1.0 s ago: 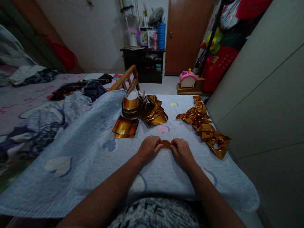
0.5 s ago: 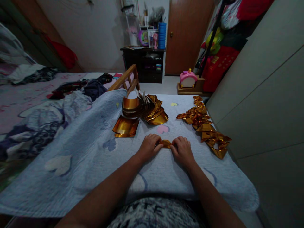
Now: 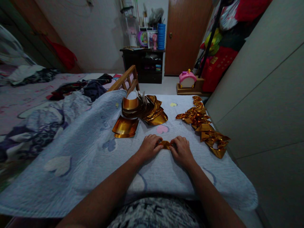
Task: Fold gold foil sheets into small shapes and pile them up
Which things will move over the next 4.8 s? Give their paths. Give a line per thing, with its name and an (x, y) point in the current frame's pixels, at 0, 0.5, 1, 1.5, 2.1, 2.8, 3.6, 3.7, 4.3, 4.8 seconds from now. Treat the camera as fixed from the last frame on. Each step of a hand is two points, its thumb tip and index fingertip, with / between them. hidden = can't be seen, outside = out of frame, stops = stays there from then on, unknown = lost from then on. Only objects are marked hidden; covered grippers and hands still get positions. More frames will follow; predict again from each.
right hand: (171, 146)/(171, 145) (170, 147)/(169, 149) (172, 145)/(171, 146) (172, 144)/(173, 143) (171, 145)/(168, 146) (170, 147)/(173, 143) (179, 146)/(178, 141) (181, 146)/(179, 142) (171, 147)/(170, 147) (169, 146)/(169, 147)

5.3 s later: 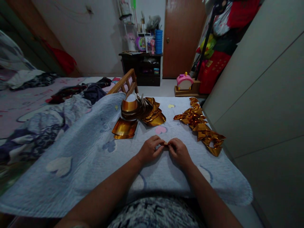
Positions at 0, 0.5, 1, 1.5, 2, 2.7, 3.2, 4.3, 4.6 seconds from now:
small folded gold foil piece: (166, 144) (165, 146) (167, 150) (166, 149) (165, 145) stops
left hand: (163, 147)/(166, 144) (163, 146)/(164, 145) (162, 150)/(166, 142) (161, 148)/(162, 144) (160, 146)/(161, 143) (159, 147)/(159, 144) (159, 147)/(160, 145) stops

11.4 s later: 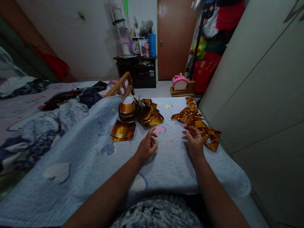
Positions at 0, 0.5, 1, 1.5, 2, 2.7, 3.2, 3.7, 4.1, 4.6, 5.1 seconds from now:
left hand: (157, 144)/(156, 129) (157, 144)/(159, 132) (157, 145)/(160, 135) (157, 144)/(161, 139) (133, 127)/(136, 125) (133, 131)/(133, 129) (133, 129)/(132, 130) (131, 130)/(133, 132) (130, 131)/(130, 127) (131, 131)/(129, 125) (129, 128)/(130, 129)
right hand: (185, 132)/(188, 128) (183, 133)/(185, 127) (187, 132)/(194, 125) (185, 133)/(191, 126) (181, 135)/(181, 131) (178, 140)/(178, 134) (173, 139)/(172, 132) (174, 134)/(172, 130) stops

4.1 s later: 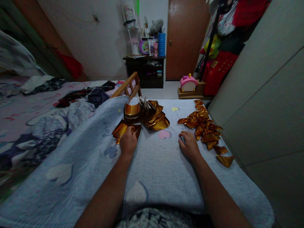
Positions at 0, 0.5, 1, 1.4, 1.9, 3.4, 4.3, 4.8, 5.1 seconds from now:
gold foil sheet with white back: (124, 130) (124, 130) (124, 130) (130, 129) (161, 133) (167, 146) stops
left hand: (134, 133)/(134, 129) (135, 133)/(134, 127) (133, 130)/(135, 131) (138, 130)/(138, 131) (155, 141)/(157, 140) (158, 145)/(163, 142) (158, 138)/(163, 141) (162, 146)/(162, 140) (161, 146)/(162, 138)
right hand: (180, 139)/(178, 136) (180, 139)/(178, 136) (180, 139)/(178, 137) (180, 140)/(178, 137) (178, 141)/(178, 128) (173, 149)/(169, 142) (174, 143)/(174, 147) (173, 143)/(173, 145) (174, 142)/(174, 140)

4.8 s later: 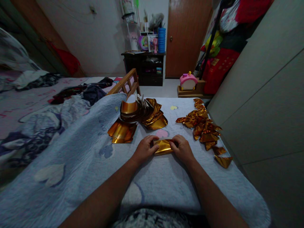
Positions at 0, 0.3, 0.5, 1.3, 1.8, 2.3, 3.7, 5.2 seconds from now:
left hand: (159, 146)/(160, 140) (158, 146)/(159, 138) (158, 146)/(159, 139) (160, 143)/(159, 140) (159, 143)/(158, 143) (159, 143)/(158, 143) (158, 142)/(158, 143) (156, 144)/(157, 146)
right hand: (171, 142)/(171, 145) (172, 142)/(171, 139) (171, 141)/(172, 134) (172, 142)/(173, 143) (171, 141)/(170, 141) (171, 142)/(171, 142) stops

